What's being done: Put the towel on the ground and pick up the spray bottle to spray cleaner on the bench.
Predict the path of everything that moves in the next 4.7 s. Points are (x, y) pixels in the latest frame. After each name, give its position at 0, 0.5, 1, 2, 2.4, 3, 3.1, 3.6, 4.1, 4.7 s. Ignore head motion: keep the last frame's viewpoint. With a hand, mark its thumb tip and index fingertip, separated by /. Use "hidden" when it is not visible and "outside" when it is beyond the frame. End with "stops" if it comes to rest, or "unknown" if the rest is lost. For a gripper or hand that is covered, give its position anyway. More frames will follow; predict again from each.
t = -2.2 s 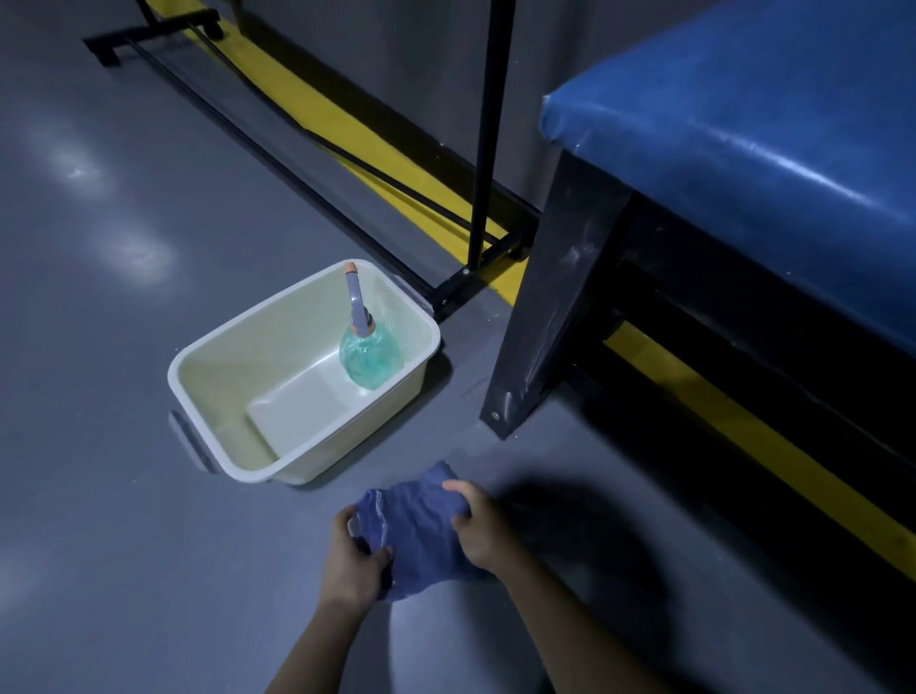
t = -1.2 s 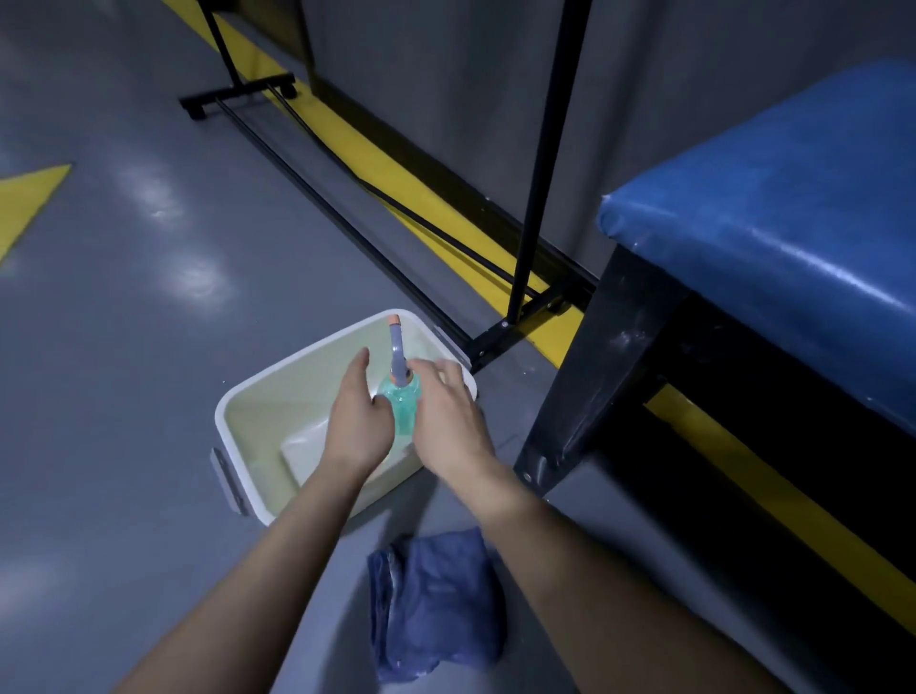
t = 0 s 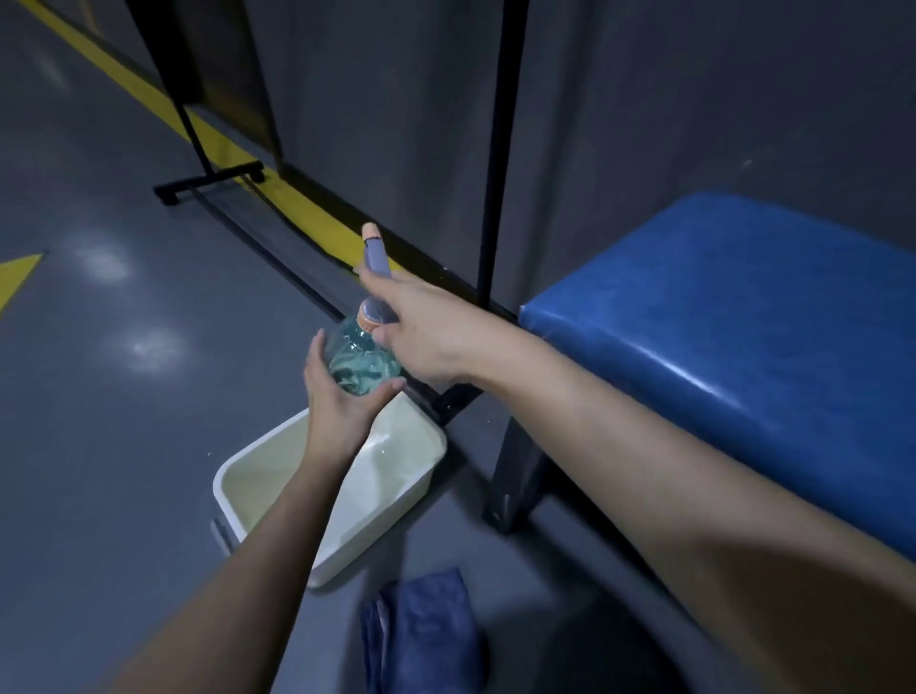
green spray bottle: (366, 332) (642, 147) outside outside outside outside hidden hidden hidden hidden
left hand: (409, 381)/(325, 330) (728, 241)/(570, 156) outside outside outside unknown
right hand: (377, 320)/(363, 280) (630, 63)/(659, 30) outside/(902, 170) outside/(903, 203) outside outside outside unknown

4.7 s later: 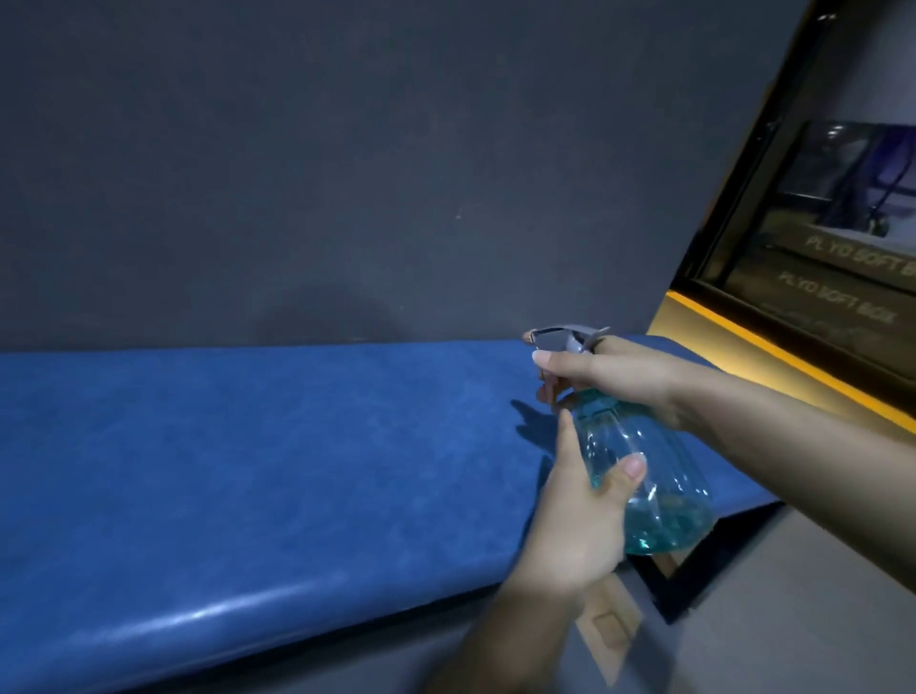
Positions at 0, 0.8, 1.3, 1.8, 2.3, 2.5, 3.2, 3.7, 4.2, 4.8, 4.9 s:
green spray bottle: (624, 452) (746, 458) (775, 444) (873, 502) (878, 563) (864, 553) (709, 402) (518, 334) outside hidden hidden
left hand: (638, 448)/(589, 382) (757, 449)/(745, 448) (785, 418)/(773, 428) (889, 474)/(857, 475) (898, 554)/(858, 532) (887, 553)/(845, 522) (716, 437)/(692, 380) (457, 356)/(496, 374) outside unknown
right hand: (529, 356)/(541, 384) (677, 358)/(677, 391) (731, 347)/(727, 375) (814, 401)/(820, 429) (810, 450)/(809, 472) (805, 439)/(803, 459) (705, 306)/(686, 332) (493, 238)/(488, 262) outside unknown

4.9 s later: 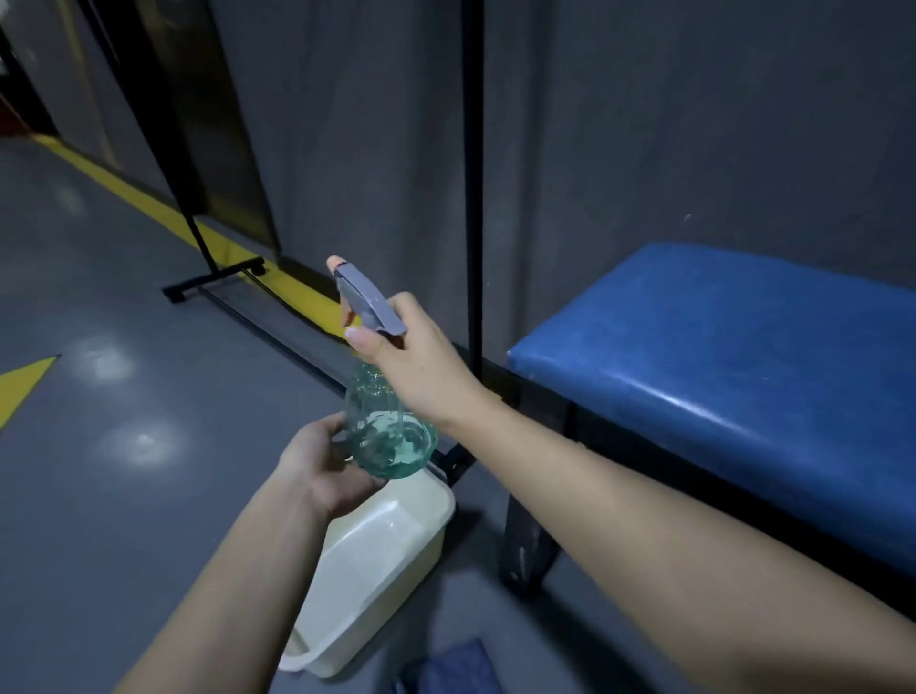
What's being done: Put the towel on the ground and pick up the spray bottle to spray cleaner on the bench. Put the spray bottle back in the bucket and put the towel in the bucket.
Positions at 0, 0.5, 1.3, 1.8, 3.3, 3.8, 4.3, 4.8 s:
blue folded towel: (449, 673) (449, 673) (449, 673) (449, 673) outside (363, 561) (319, 567) (330, 579)
green spray bottle: (385, 392) (379, 478) (398, 510) (395, 518) stops
left hand: (361, 416)/(391, 415) (355, 482)/(371, 500) (366, 496)/(375, 525) (362, 499)/(371, 504) outside (335, 565)/(322, 568) (316, 556)/(311, 543) (318, 580)/(317, 580)
right hand: (345, 331)/(369, 332) (373, 455)/(384, 457) (395, 485)/(400, 492) (403, 480)/(404, 460) outside/(489, 672) (399, 581)/(387, 557) (300, 602)/(312, 600) (311, 614)/(323, 625)

